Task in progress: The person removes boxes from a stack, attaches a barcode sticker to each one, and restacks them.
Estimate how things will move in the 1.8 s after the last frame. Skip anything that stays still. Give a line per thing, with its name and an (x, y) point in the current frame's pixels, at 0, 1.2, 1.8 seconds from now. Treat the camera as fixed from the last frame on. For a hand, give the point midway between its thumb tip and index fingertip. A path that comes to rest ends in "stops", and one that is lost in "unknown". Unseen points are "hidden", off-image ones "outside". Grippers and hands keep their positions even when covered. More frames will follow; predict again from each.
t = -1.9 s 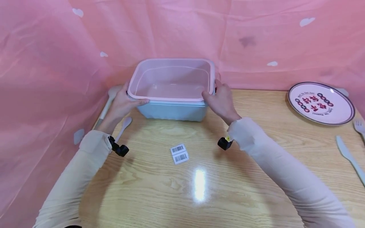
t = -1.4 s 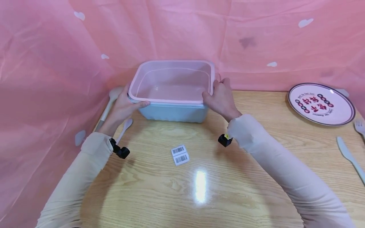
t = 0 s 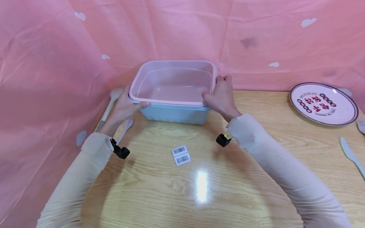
right hand: (215, 87) (215, 81) (217, 75)

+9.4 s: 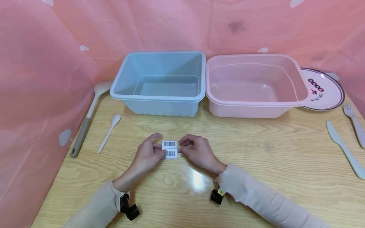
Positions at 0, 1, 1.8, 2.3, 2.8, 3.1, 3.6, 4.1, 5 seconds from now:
sticker backing sheet: (170, 149) (176, 144) (180, 148) (182, 150) (184, 151) (184, 150) stops
white barcode sticker: (169, 144) (177, 137) (178, 140) (179, 143) (182, 144) (184, 143) (185, 141) (188, 140) (194, 136)
white barcode sticker: (171, 154) (177, 149) (181, 152) (184, 153) stops
left hand: (170, 144) (177, 145) (184, 146) (186, 146) (188, 147) (188, 147) (188, 147) (187, 148) (185, 149)
right hand: (185, 147) (191, 138) (184, 145) (186, 145) (187, 144) (189, 143) (191, 141) (198, 136) (206, 131)

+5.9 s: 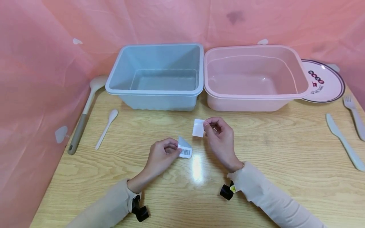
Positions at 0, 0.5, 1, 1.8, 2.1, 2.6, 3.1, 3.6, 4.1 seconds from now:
white barcode sticker: (198, 128) (197, 129) (195, 131) (190, 131) (190, 131) (186, 129) (190, 128) (186, 128) (176, 123)
left hand: (186, 149) (182, 147) (197, 139) (195, 130) (194, 130) (191, 129) (189, 132) (184, 129) (174, 124)
right hand: (211, 123) (209, 125) (205, 126) (198, 131) (197, 132) (194, 132) (204, 124) (200, 128) (190, 124)

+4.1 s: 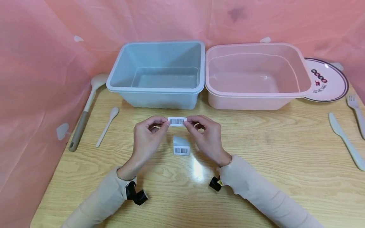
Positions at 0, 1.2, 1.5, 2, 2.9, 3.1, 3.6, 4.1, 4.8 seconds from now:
white barcode sticker: (177, 122) (155, 102) (155, 100) (155, 99) stops
left hand: (175, 122) (156, 104) (154, 102) (154, 99) (154, 97) (154, 97) (154, 98) (159, 100) (160, 102)
right hand: (190, 122) (167, 104) (167, 101) (167, 100) (167, 99) (168, 99) (167, 101) (163, 103) (165, 107)

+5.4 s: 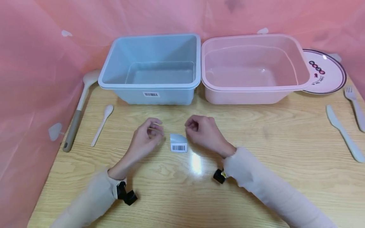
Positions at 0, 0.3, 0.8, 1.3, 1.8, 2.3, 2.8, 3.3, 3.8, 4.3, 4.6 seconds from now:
white barcode sticker: (179, 148) (180, 148) (182, 148) (184, 150) (185, 148) (184, 149) (184, 152) (184, 152) (188, 153) (189, 155) (193, 152)
left hand: (169, 128) (178, 140) (185, 144) (192, 145) (194, 145) (193, 146) (190, 144) (187, 141) (182, 138) (183, 140) (181, 141)
right hand: (192, 127) (196, 144) (194, 147) (191, 148) (192, 147) (192, 148) (193, 153) (194, 156) (197, 160) (198, 160) (201, 155)

